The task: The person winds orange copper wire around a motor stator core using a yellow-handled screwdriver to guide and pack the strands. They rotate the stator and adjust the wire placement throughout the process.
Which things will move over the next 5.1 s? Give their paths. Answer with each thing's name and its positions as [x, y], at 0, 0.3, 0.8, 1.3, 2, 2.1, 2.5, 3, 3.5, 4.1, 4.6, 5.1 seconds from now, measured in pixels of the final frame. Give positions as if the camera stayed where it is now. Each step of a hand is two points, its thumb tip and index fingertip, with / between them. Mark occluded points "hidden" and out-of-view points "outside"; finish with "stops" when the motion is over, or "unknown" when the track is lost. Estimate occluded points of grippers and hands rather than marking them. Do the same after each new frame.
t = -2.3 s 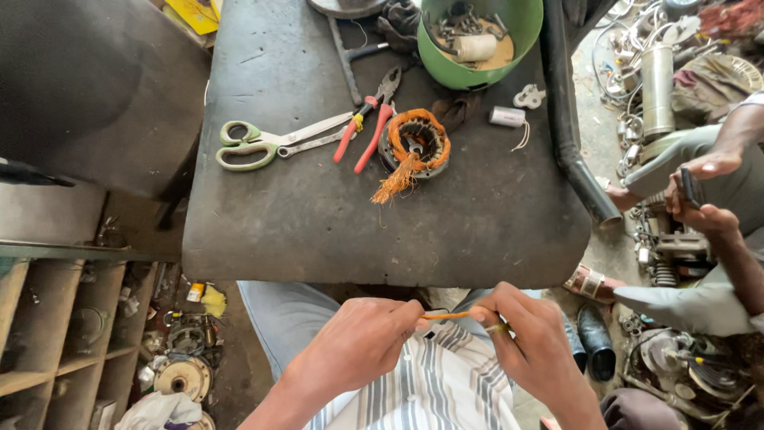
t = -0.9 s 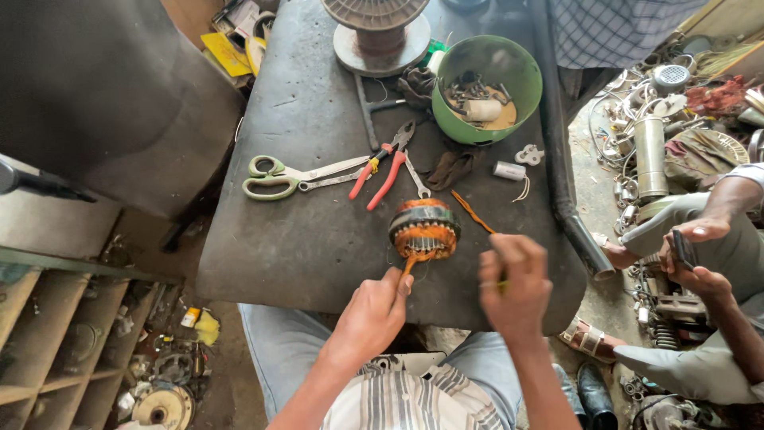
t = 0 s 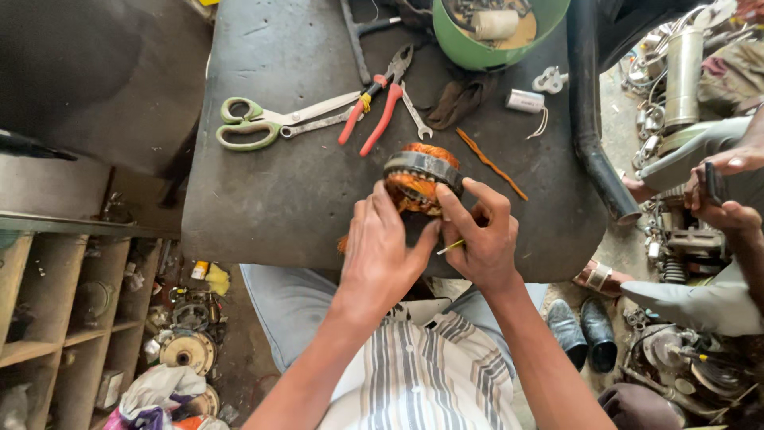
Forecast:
motor stator with copper windings: [421, 178] [424, 179] [426, 178] [413, 173] [418, 182] [419, 183] [437, 192] [404, 180] [413, 167] [413, 175] stops
yellow-handled screwdriver: [454, 246] [457, 242] [461, 236] [419, 251] [431, 257] [444, 260] [486, 238] [427, 177] [449, 148] [455, 159] [504, 191] [437, 231]
left hand: [433, 224]/[386, 180] [414, 211]/[390, 209] [409, 227]/[399, 228] [398, 216]/[402, 224] [399, 220]/[400, 232] [404, 223]/[399, 236] [413, 225]/[405, 232] [402, 216]/[391, 233] [395, 224]/[387, 241] [307, 275]/[312, 275] [415, 224]/[407, 148] [409, 225]/[411, 158]
right hand: [451, 215]/[441, 188] [455, 208]/[446, 185] [460, 205]/[451, 179] [421, 236]/[418, 214] [424, 240]/[430, 231] [439, 240]/[444, 234] [457, 207]/[479, 183] [381, 180]/[393, 156] [416, 131]/[419, 126] [431, 141]/[419, 140] [475, 189]/[487, 178] [425, 229]/[429, 212]

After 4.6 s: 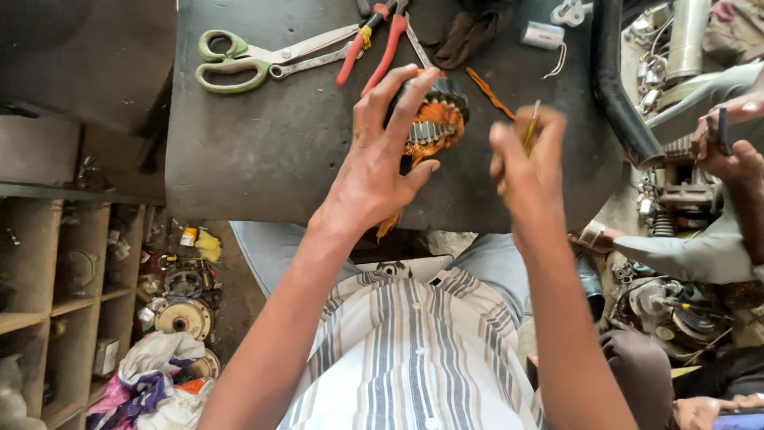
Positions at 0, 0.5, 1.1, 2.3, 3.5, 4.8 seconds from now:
yellow-handled screwdriver: [530, 133] [457, 178] [453, 174] [415, 166] [442, 174] [439, 173]
left hand: [431, 170]/[430, 76] [424, 173]/[434, 90] [419, 171]/[423, 92] [418, 162]/[405, 99] [417, 166]/[415, 107] [417, 163]/[425, 118]
right hand: [499, 131]/[511, 119] [444, 175]/[448, 157] [439, 174]/[438, 153] [412, 183]/[410, 163] [432, 177]/[425, 154] [430, 178]/[423, 159]

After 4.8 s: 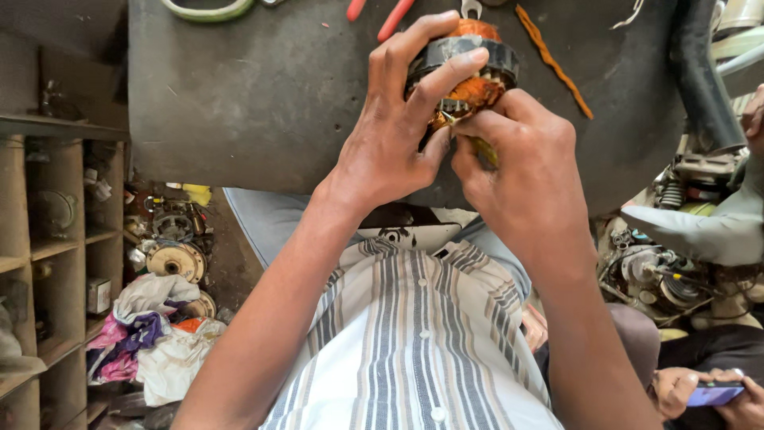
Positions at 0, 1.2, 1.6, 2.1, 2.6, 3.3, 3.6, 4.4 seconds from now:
motor stator with copper windings: [466, 70] [461, 71] [465, 72] [466, 68] [463, 70] [456, 61] stops
left hand: [444, 124]/[470, 67] [447, 130]/[464, 66] [439, 129]/[473, 73] [437, 130]/[465, 77] [442, 128]/[460, 67] [443, 120]/[444, 53] [448, 117]/[451, 41] [445, 119]/[455, 56]
right hand: [464, 147]/[457, 123] [471, 138]/[468, 116] [468, 138]/[464, 116] [460, 136]/[456, 122] [464, 140]/[460, 122] [470, 129]/[471, 107] [475, 127]/[475, 105] [464, 127]/[462, 106]

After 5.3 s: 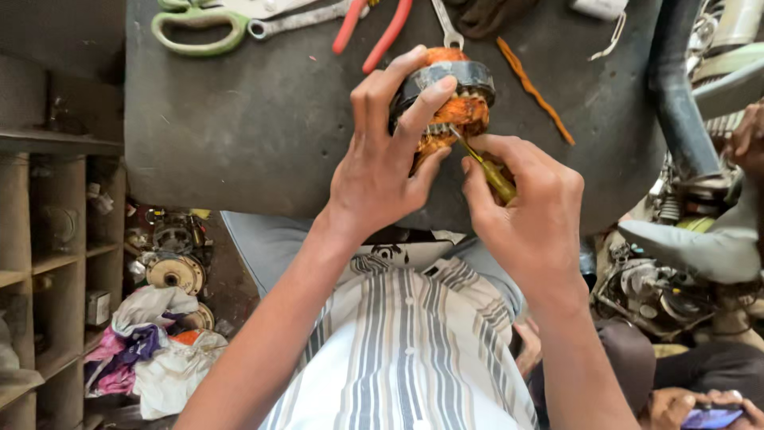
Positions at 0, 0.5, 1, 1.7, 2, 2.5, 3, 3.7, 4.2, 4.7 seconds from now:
motor stator with copper windings: [443, 99] [445, 93] [444, 95] [446, 99] [447, 105] [455, 85] [445, 77] [433, 67] [444, 68] [437, 71]
yellow-handled screwdriver: [489, 171] [469, 169] [458, 168] [466, 178] [528, 183] [502, 183] [499, 179] [418, 158] [487, 155] [468, 143]
left hand: [436, 150]/[439, 92] [432, 152]/[443, 91] [431, 150]/[445, 93] [433, 153]/[448, 96] [432, 160]/[456, 102] [399, 136]/[464, 35] [429, 115]/[443, 5] [406, 108]/[391, 23] [434, 117]/[426, 45] [426, 134]/[421, 55]
right hand: [469, 162]/[473, 140] [454, 163]/[454, 140] [445, 161]/[442, 140] [454, 171]/[455, 153] [497, 180]/[519, 170] [477, 176]/[487, 144] [474, 175]/[473, 160] [434, 173]/[427, 126] [464, 166]/[491, 133] [455, 147]/[458, 120]

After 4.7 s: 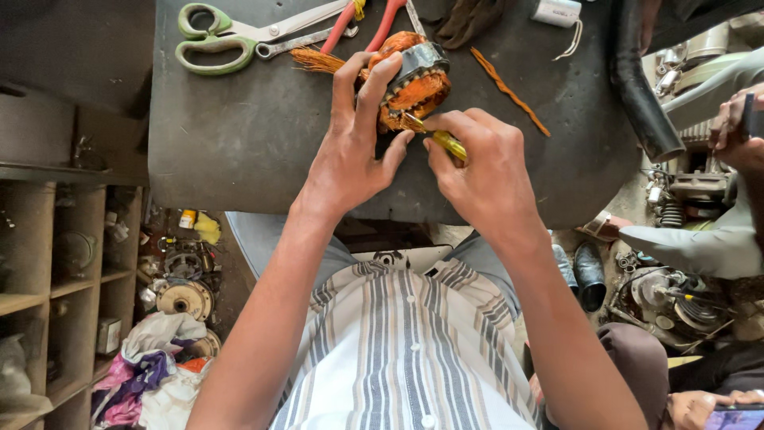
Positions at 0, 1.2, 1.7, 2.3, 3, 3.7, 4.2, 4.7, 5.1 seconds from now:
motor stator with copper windings: [408, 79] [402, 75] [400, 73] [405, 72] [404, 69] [396, 64] stops
yellow-handled screwdriver: [441, 139] [432, 131] [435, 129] [436, 124] [434, 140] [432, 131] [439, 127] [430, 122] [429, 115]
left hand: [406, 136]/[391, 64] [404, 136]/[388, 63] [406, 134]/[387, 62] [403, 129]/[391, 64] [403, 108]/[387, 53] [395, 99]/[371, 48] [395, 103]/[374, 51] [401, 107]/[384, 56] [399, 105]/[380, 53]
right hand: [429, 143]/[429, 119] [428, 132]/[419, 108] [424, 130]/[418, 109] [426, 126]/[425, 108] [421, 133]/[420, 120] [421, 119]/[422, 113] [431, 123]/[426, 109] [424, 119]/[422, 111] [426, 109]/[427, 102]

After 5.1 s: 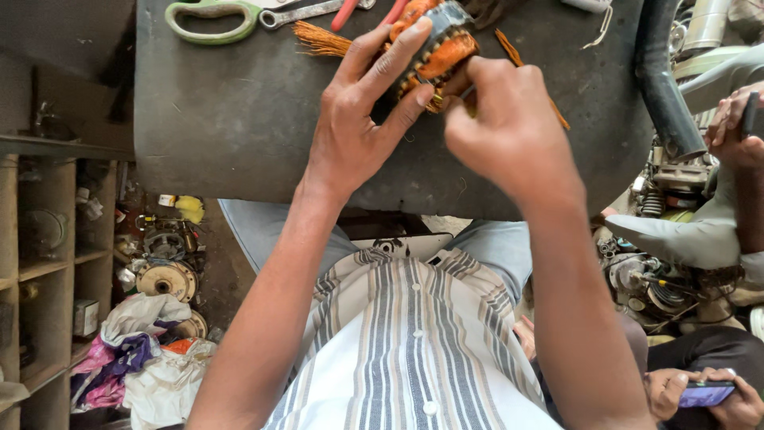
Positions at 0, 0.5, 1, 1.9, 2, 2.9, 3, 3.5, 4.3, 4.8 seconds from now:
yellow-handled screwdriver: [460, 105] [445, 120] [433, 121] [460, 121] [471, 121] [452, 109] [449, 111] [443, 109] [450, 107] [477, 116]
left hand: [429, 92]/[415, 33] [425, 84]/[408, 28] [420, 83]/[401, 23] [420, 76]/[397, 14] [418, 76]/[395, 16] [420, 80]/[399, 18] [421, 79]/[399, 17] [420, 81]/[406, 20] [416, 76]/[399, 9] [414, 76]/[401, 8]
right hand: [458, 99]/[457, 90] [441, 115]/[445, 116] [435, 122]/[432, 111] [448, 103]/[453, 93] [458, 107]/[462, 97] [440, 100]/[444, 94] [442, 105]/[444, 97] [436, 98]/[441, 98] [441, 95]/[445, 93] [437, 73]/[444, 70]

